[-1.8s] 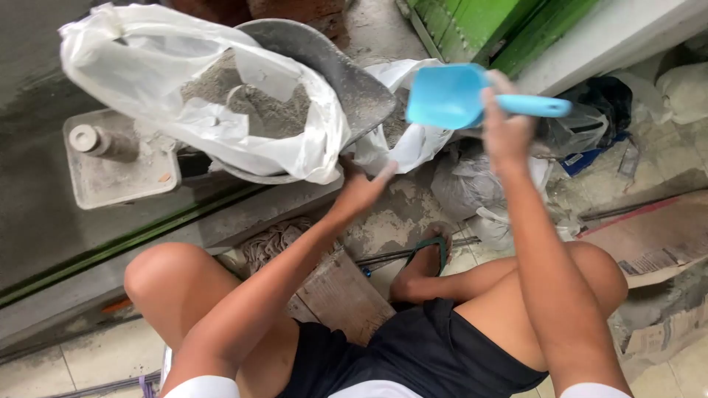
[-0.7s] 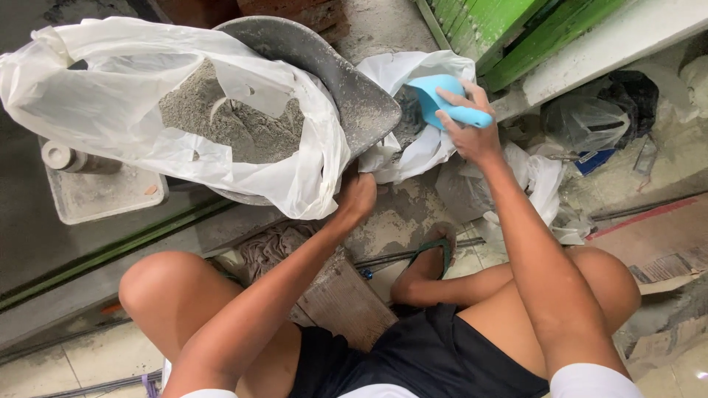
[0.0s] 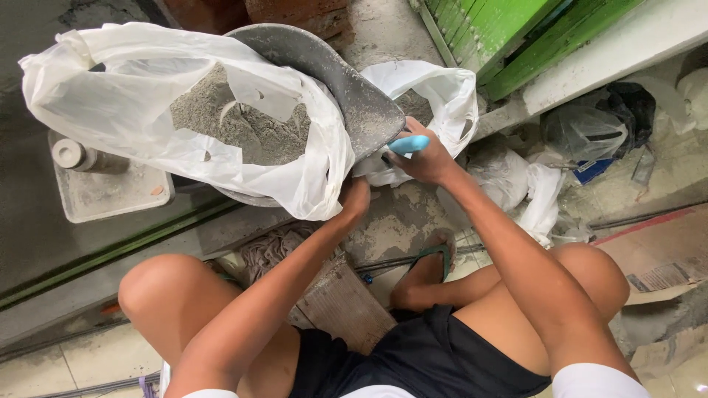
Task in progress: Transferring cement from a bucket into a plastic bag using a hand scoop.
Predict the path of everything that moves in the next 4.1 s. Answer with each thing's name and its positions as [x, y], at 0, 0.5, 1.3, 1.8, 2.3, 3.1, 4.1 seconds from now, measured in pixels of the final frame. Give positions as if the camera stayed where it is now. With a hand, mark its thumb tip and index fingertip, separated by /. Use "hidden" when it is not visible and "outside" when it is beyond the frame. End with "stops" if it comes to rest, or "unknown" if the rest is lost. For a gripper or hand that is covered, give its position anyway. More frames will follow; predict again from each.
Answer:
blue plastic hand scoop: [405, 145] [419, 125] [415, 132] [454, 115] [511, 84] [319, 107] [220, 171]
smaller white plastic cement bag: [426, 108] [417, 102] [414, 100] [411, 158] [381, 183] stops
large translucent white plastic bag of cement: [205, 116] [205, 116] [205, 116] [205, 116] [205, 116] [211, 140] [180, 136]
left hand: [351, 211]/[348, 226] [336, 220]/[334, 230] [345, 189]/[339, 197] [357, 173]/[346, 176] [382, 225]/[360, 192] [215, 226]/[200, 228] [240, 228]/[231, 228]
right hand: [394, 153]/[398, 149] [424, 116]/[422, 106] [428, 119]/[424, 153] [492, 102]/[477, 109] [584, 87]/[553, 86] [372, 97]/[352, 54] [253, 210]/[219, 174]

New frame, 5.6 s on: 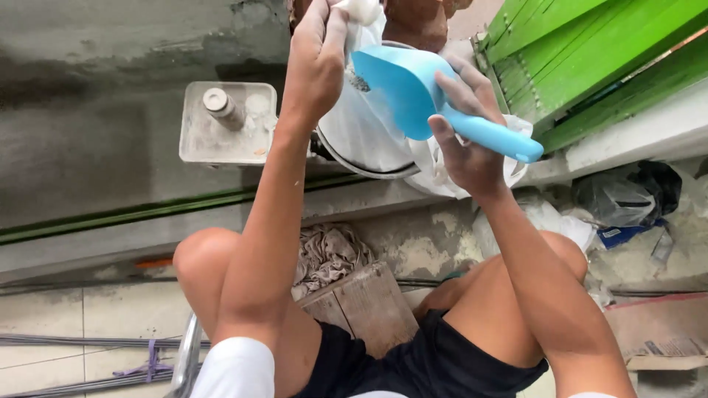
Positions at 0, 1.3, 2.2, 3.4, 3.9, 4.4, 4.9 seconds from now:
blue plastic hand scoop: [420, 94] [587, 81] [487, 135] [483, 152] [485, 153] [517, 155] [582, 119]
smaller white plastic cement bag: [448, 168] [448, 168] [481, 140] [490, 132] [494, 129] [499, 164] [484, 164]
left hand: [338, 7]/[358, 16] [493, 211]/[473, 211] [458, 177]/[426, 164] [451, 176]/[455, 168] [474, 164]/[478, 172] [492, 182]/[486, 184] [479, 200]/[471, 187]
right hand: [436, 120]/[438, 78] [646, 92]/[644, 75] [477, 145]/[480, 128] [466, 153]/[465, 146] [485, 147]/[482, 143] [554, 150]/[541, 159] [651, 125]/[613, 129]

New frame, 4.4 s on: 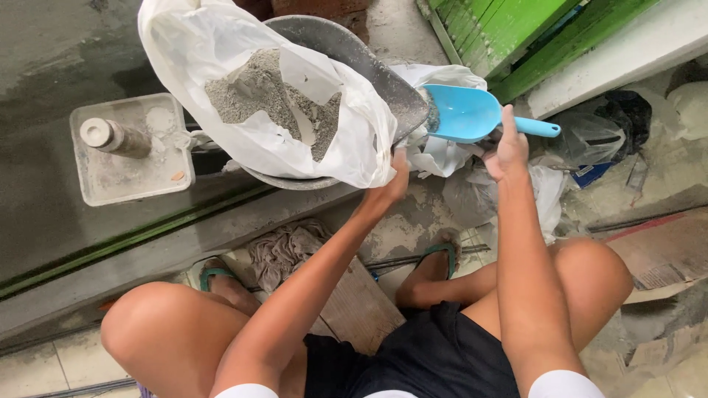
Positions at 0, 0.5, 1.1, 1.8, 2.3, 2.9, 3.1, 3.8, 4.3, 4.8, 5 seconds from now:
blue plastic hand scoop: [473, 115] [532, 71] [429, 63] [318, 109] [289, 130] [403, 57] [504, 47] [455, 119] [457, 95] [443, 110] [445, 113]
smaller white plastic cement bag: [445, 146] [428, 148] [428, 148] [428, 148] [428, 148] [428, 148] [428, 148] [432, 113] [434, 111] [441, 106] [440, 105]
large translucent white plastic bag of cement: [268, 97] [268, 97] [278, 101] [246, 103] [231, 103] [279, 103] stops
left hand: [441, 167]/[437, 167] [421, 205]/[414, 185] [283, 202]/[282, 173] [300, 198]/[277, 199] [307, 193]/[282, 197] [376, 289]/[364, 254] [402, 254]/[374, 202] [406, 141]/[390, 144] [402, 149]/[403, 153] [412, 147]/[408, 138] [412, 142]/[412, 148]
right hand: [511, 104]/[500, 114] [607, 72]/[568, 76] [503, 56]/[460, 50] [334, 120]/[331, 68] [305, 167]/[288, 132] [479, 90]/[486, 39] [574, 85]/[580, 46] [463, 119]/[470, 103] [450, 103]/[461, 85] [446, 106]/[454, 89] [444, 116]/[446, 101]

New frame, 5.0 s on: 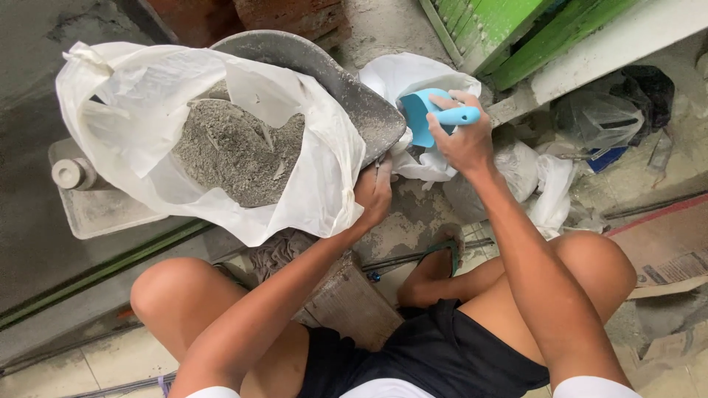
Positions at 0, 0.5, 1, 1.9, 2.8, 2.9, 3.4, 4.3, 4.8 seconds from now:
blue plastic hand scoop: [431, 113] [425, 133] [416, 118] [424, 120] [490, 98] [507, 81] [451, 64] [219, 184] [301, 130]
smaller white plastic cement bag: [418, 113] [420, 108] [423, 105] [425, 103] [426, 137] [417, 138] stops
large translucent white plastic bag of cement: [219, 142] [219, 142] [219, 142] [219, 142] [219, 142] [219, 142] [219, 142] [215, 158] [220, 142]
left hand: [390, 155]/[393, 159] [387, 159]/[397, 145] [387, 165]/[396, 146] [372, 159]/[370, 167] [390, 182]/[389, 151] [400, 199]/[395, 162] [307, 272]/[307, 205] [213, 234]/[203, 238] [210, 214]/[191, 195]
right hand: [430, 116]/[432, 99] [414, 132]/[425, 125] [392, 122]/[403, 102] [395, 131]/[399, 114] [547, 94]/[527, 88] [575, 82]/[556, 74] [549, 85]/[514, 38] [266, 227]/[243, 182] [364, 170]/[377, 89]

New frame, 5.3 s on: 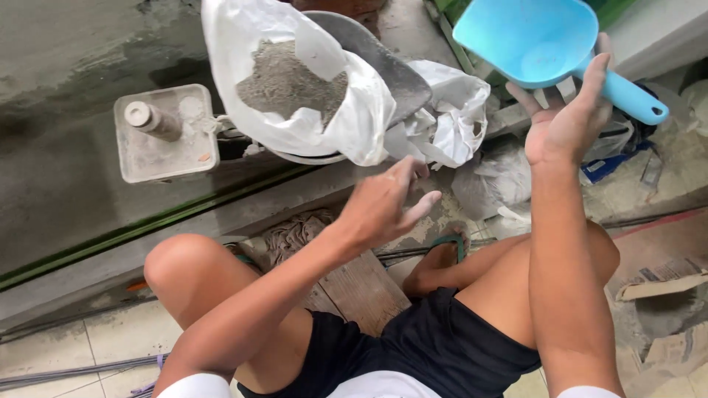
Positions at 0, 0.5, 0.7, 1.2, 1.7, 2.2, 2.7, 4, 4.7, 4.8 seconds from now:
blue plastic hand scoop: [540, 44] [461, 114] [440, 122] [473, 93] [458, 107] [452, 93] [454, 101] [590, 8] [507, 70] [484, 77]
smaller white plastic cement bag: [445, 115] [445, 115] [444, 103] [432, 106] [435, 106] [424, 110] [420, 105] [453, 86] [436, 98] [433, 100]
left hand: [436, 194]/[421, 179] [442, 166]/[412, 153] [436, 141]/[417, 149] [406, 160]/[413, 172] [427, 158]/[436, 166] [412, 138]/[426, 156] [405, 129]/[393, 163] [391, 137]/[399, 146] [409, 129]/[409, 167] [403, 128]/[411, 166]
right hand: [601, 65]/[603, 40] [484, 104]/[486, 96] [452, 109]/[457, 110] [467, 96]/[469, 83] [456, 113]/[453, 103] [469, 89]/[472, 78] [457, 90]/[473, 102] [589, 13]/[595, 14] [537, 70]/[538, 55] [509, 81]/[515, 83]

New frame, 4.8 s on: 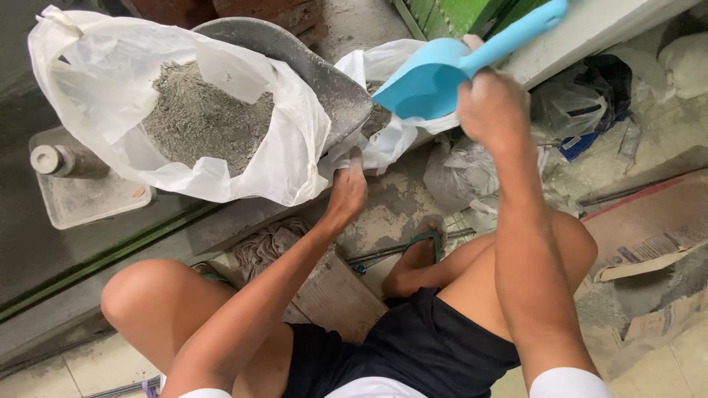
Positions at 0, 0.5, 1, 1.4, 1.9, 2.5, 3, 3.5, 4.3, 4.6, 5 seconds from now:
blue plastic hand scoop: [440, 77] [369, 95] [369, 95] [369, 95] [369, 95] [381, 109] [379, 138] [394, 103] [390, 111] [392, 114] [415, 106]
smaller white plastic cement bag: [389, 105] [388, 120] [416, 102] [418, 99] [415, 96] [428, 102] [430, 103] [423, 102] [420, 114] [415, 117] [415, 128]
left hand: [355, 146]/[369, 185] [354, 154]/[372, 174] [364, 167]/[372, 175] [363, 179]/[372, 177] [359, 179]/[362, 190] [369, 156]/[368, 167] [374, 156]/[370, 163] [368, 147]/[361, 155] [366, 151]/[354, 158] [372, 148]/[357, 155] [375, 149]/[358, 155]
right hand: [467, 82]/[473, 85] [419, 135]/[438, 80] [472, 69]/[501, 23] [358, 64]/[357, 45] [370, 80]/[379, 74] [379, 122]/[370, 89] [369, 155]/[366, 129] [375, 117]/[377, 86] [372, 103]/[375, 84] [394, 101]/[395, 88] [442, 90]/[419, 97]

